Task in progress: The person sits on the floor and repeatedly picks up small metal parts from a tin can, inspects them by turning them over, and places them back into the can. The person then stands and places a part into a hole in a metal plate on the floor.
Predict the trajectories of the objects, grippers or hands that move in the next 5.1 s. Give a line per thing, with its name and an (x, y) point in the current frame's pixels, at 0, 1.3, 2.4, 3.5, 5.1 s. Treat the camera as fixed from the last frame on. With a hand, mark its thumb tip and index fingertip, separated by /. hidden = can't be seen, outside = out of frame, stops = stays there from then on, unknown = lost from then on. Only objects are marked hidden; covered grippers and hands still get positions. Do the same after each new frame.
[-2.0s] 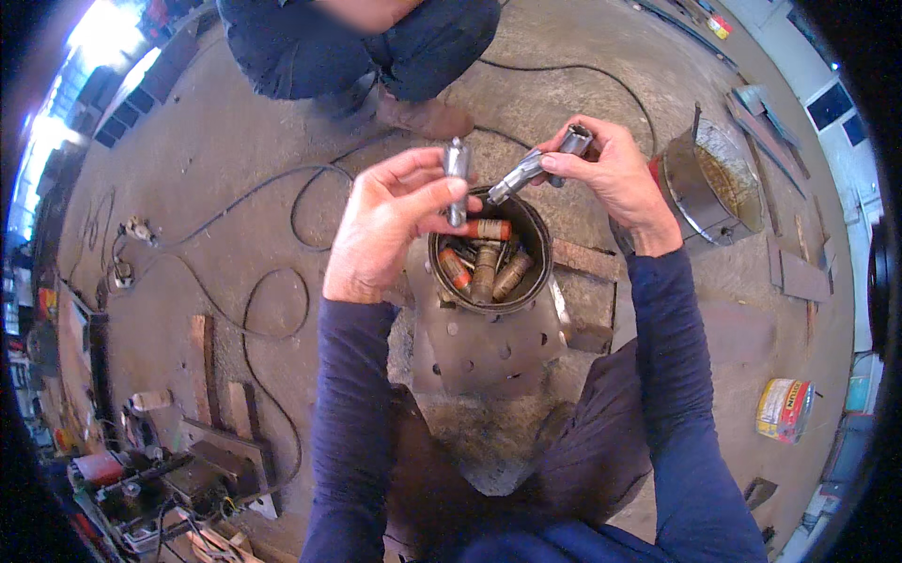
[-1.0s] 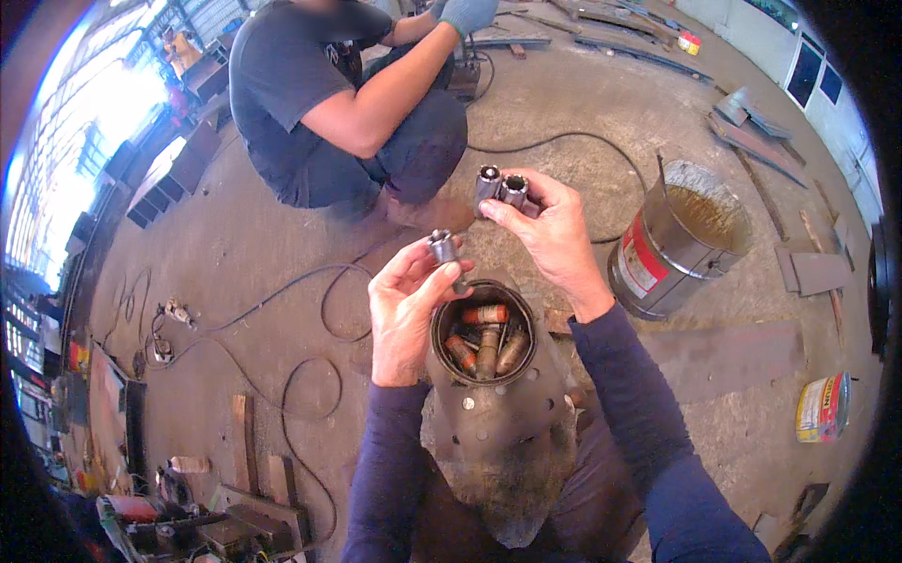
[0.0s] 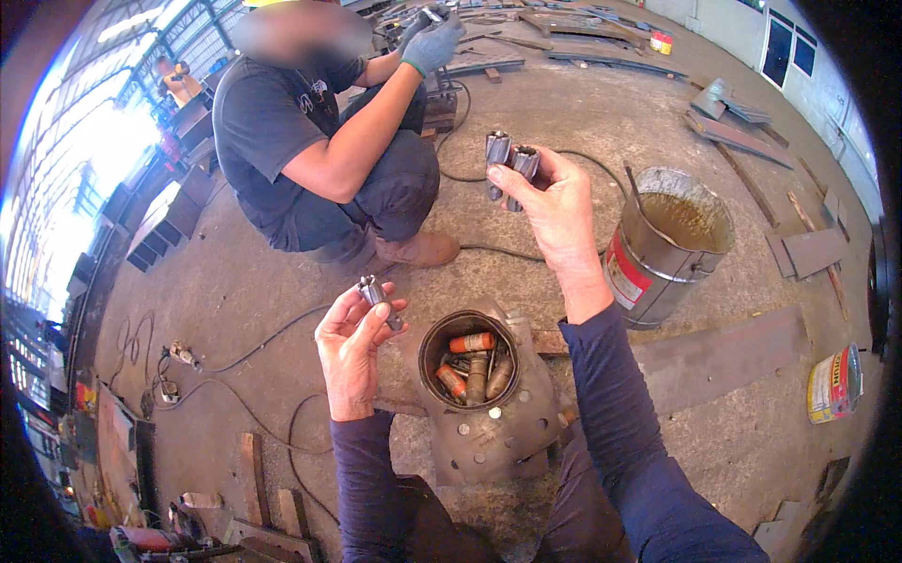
short steel annular cutter with pilot pin: (378, 300) (371, 305) (327, 300) (323, 302) (400, 335)
long steel annular cutter with pilot pin: (496, 158) (485, 152) (445, 373) (445, 373) hidden
hollow steel annular cutter: (521, 172) (519, 167) (460, 357) stops
translucent plastic case cap with worn label: (478, 367) (478, 367) (478, 367) (478, 367) (511, 283)
whitish plastic case tube: (475, 391) (475, 391) (475, 391) (475, 391) (491, 318)
left hand: (384, 306)/(375, 281) (375, 309)/(367, 285) (329, 300)/(324, 279) (315, 303)/(317, 283) (402, 343)/(393, 314)
right hand: (493, 170)/(500, 168) (486, 178)/(502, 156) (491, 319)/(496, 281) (481, 367)/(472, 355) (526, 260)/(506, 258)

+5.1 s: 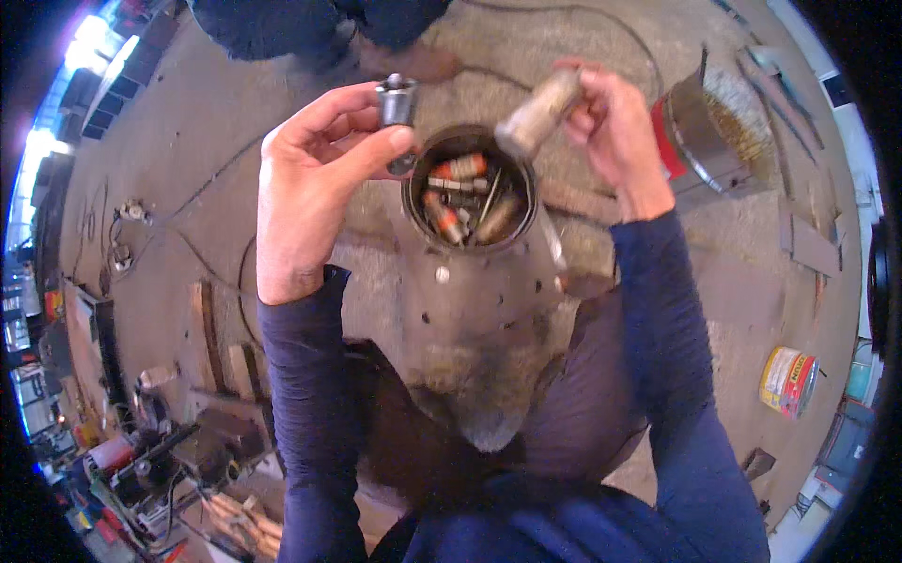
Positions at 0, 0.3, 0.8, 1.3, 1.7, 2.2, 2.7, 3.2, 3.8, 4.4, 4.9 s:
short steel annular cutter with pilot pin: (399, 120) (480, 307) (478, 269) (485, 271) stops
translucent plastic case cap with worn label: (554, 99) (562, 87) (591, 96) (559, 98) (550, 100) (550, 99) (547, 102) (536, 100) (544, 102) (580, 97) (495, 215)
whitish plastic case tube: (521, 132) (531, 112) (556, 119) (515, 132) (500, 125) (484, 111) (461, 116) (447, 114) (443, 113) (422, 107) (399, 128)
shiny fluted annular cutter: hidden hidden hidden hidden hidden hidden hidden hidden hidden (446, 105) (410, 132)
left hand: (400, 133)/(390, 93) (480, 316)/(475, 290) (472, 287)/(465, 264) (552, 172)/(492, 112) (503, 152)/(475, 105) (484, 135)/(467, 91) (438, 120)/(443, 107) (412, 115)/(423, 103) (402, 110)/(419, 101) (367, 102)/(404, 93) (351, 102)/(392, 90)
right hand: (586, 76)/(557, 67) (604, 67)/(584, 61) (628, 72)/(608, 61) (600, 80)/(572, 67) (569, 78)/(554, 78) (569, 90)/(548, 81) (553, 122)/(546, 86) (544, 119)/(537, 82) (551, 122)/(541, 87) (604, 81)/(587, 72) (479, 156)/(459, 116)

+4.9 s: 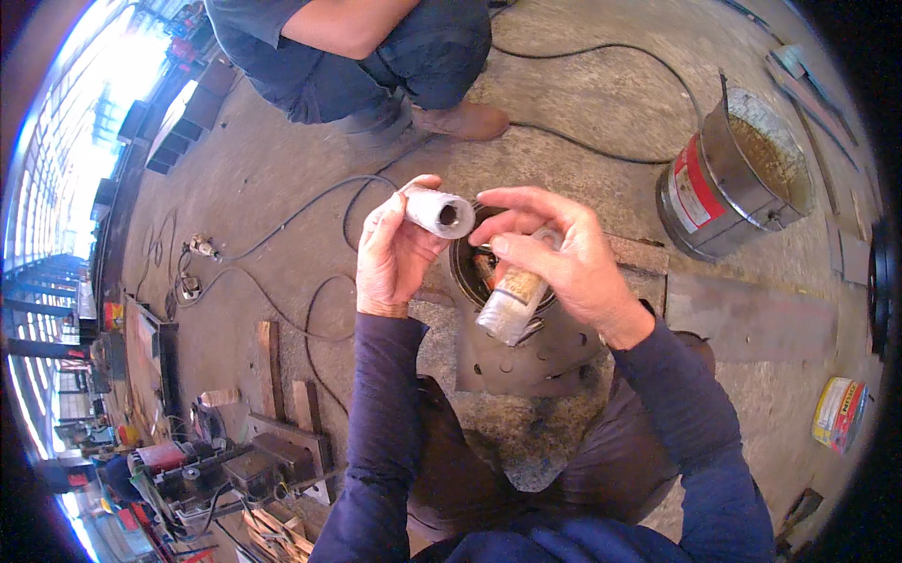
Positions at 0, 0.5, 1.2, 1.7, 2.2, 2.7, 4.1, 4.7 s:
translucent plastic case cap with worn label: (517, 293) (516, 286) (534, 259) (568, 222) (593, 222) (570, 250) (543, 219) (511, 249)
whitish plastic case tube: (438, 213) (437, 200) (444, 186) (478, 188) (460, 182) (484, 195) (464, 205) (448, 234)
shiny fluted annular cutter: (448, 215) (499, 218) (516, 185) (552, 159) (562, 154) (552, 169) hidden hidden
left hand: (395, 193)/(431, 176) (400, 192)/(393, 154) (395, 180)/(418, 158) (434, 185)/(466, 172) (431, 187)/(470, 175) (444, 193)/(482, 176) (432, 192)/(449, 187) (394, 192)/(415, 209)
right hand: (502, 241)/(486, 202) (510, 229)/(488, 204) (527, 209)/(528, 171) (582, 152)/(568, 129) (596, 153)/(569, 125) (568, 188)/(568, 145) (533, 241)/(535, 195) (494, 272)/(500, 246)

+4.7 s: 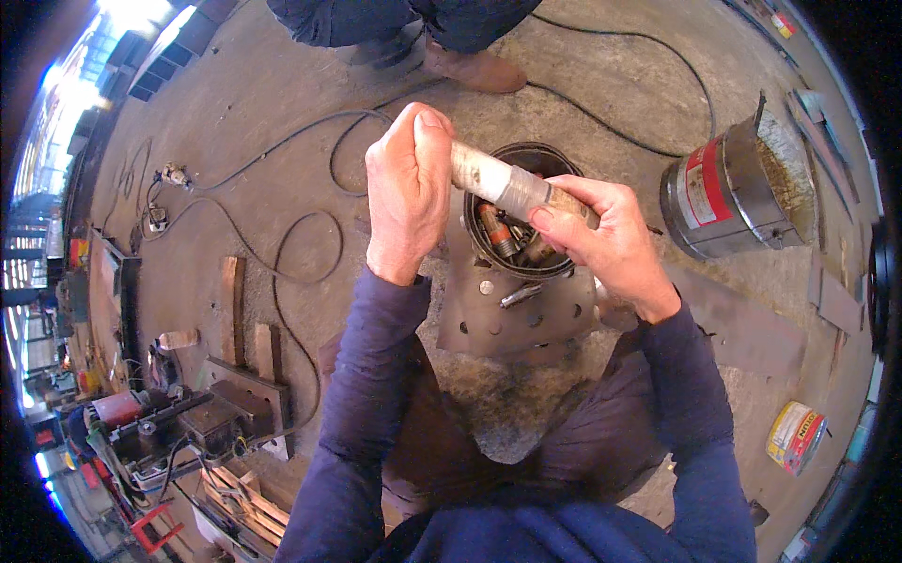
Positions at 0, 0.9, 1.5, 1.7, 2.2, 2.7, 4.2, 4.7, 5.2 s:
hollow steel annular cutter: (514, 201) (514, 201) (514, 201) (514, 201) (514, 201) hidden (765, 21) (786, 38) hidden
translucent plastic case cap with worn label: (545, 201) (545, 211) (515, 270) (495, 315) (536, 233) hidden (545, 218) stops
whitish plastic case tube: (476, 172) (492, 175) (463, 258) (471, 309) (512, 240) hidden (523, 237) stops
left hand: (424, 113)/(440, 139) (458, 131)/(475, 149) (377, 134)/(499, 107) (424, 220)/(529, 156) (311, 129)/(394, 102) (383, 124)/(422, 134) (507, 126)/(504, 119) (509, 130)/(499, 122) (502, 133)/(492, 125)
right hand: (527, 222)/(529, 196) (517, 225)/(522, 190) (493, 301)/(512, 255) (467, 344)/(484, 315) (551, 209)/(557, 172) (510, 204)/(515, 202) (722, 27)/(751, 16) (744, 19)/(775, 37) (758, 27)/(789, 49)

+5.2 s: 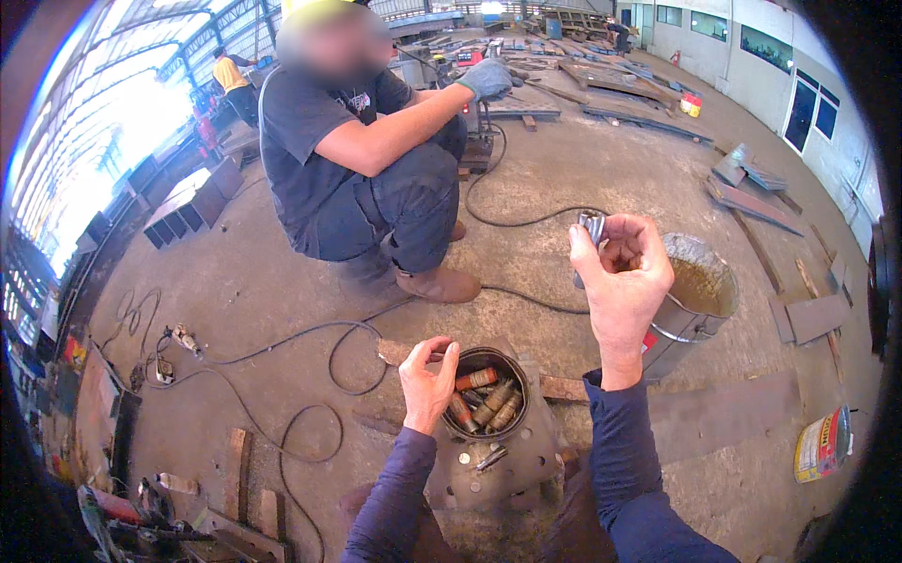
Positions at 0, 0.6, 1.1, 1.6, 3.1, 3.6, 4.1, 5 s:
short steel annular cutter with pilot pin: (490, 459) (490, 459) (490, 459) (490, 459) (491, 464) (463, 394) (339, 392) (384, 409)
hollow steel annular cutter: (591, 236) (568, 241) (487, 370) hidden hidden hidden hidden hidden
left hand: (454, 345)/(448, 341) (444, 346)/(440, 342) (414, 337)/(414, 338) (380, 335)/(392, 340) (352, 366)/(362, 363) (456, 420)/(445, 382) (360, 418)/(359, 397) (403, 441)/(392, 411)
right hand: (576, 230)/(602, 227) (551, 242)/(582, 232) (509, 311)/(524, 285) (478, 513)/(485, 500) (507, 475)/(501, 465) (470, 403)/(454, 369) (474, 383)/(484, 370) (472, 376)/(476, 372)

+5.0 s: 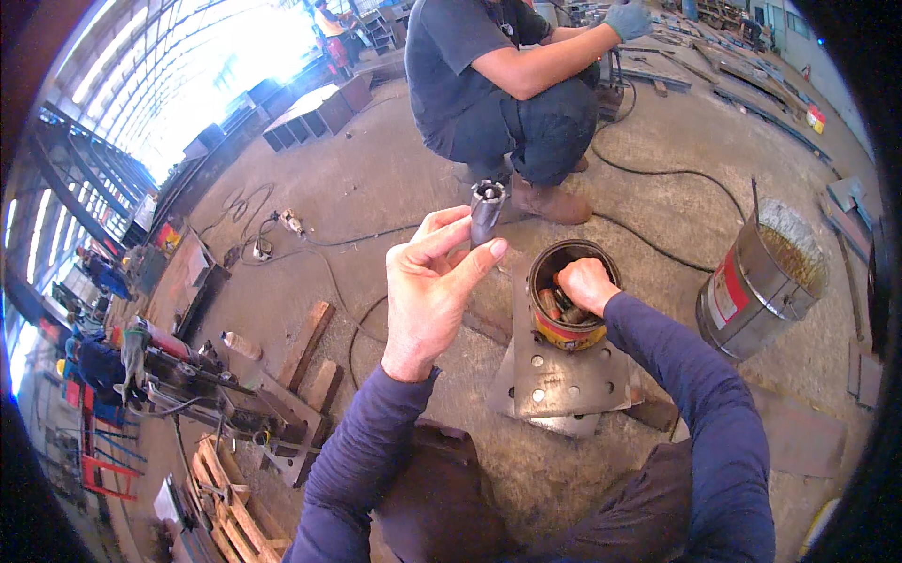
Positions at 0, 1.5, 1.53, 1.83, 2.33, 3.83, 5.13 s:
short steel annular cutter with pilot pin: (485, 215) (507, 173) (512, 152) outside (451, 11) (566, 45) (575, 55)
left hand: (494, 248)/(493, 216) (517, 206)/(540, 195) (524, 182)/(547, 175) (481, 6)/outside (454, 33)/(486, 20) (577, 73)/(591, 69) (578, 95)/(570, 68)
right hand: (567, 283)/(571, 282) (564, 291)/(569, 284) (564, 290)/(569, 284) (561, 289)/(564, 286) (568, 288)/(569, 280) (575, 113)/(591, 88) (582, 120)/(598, 101)

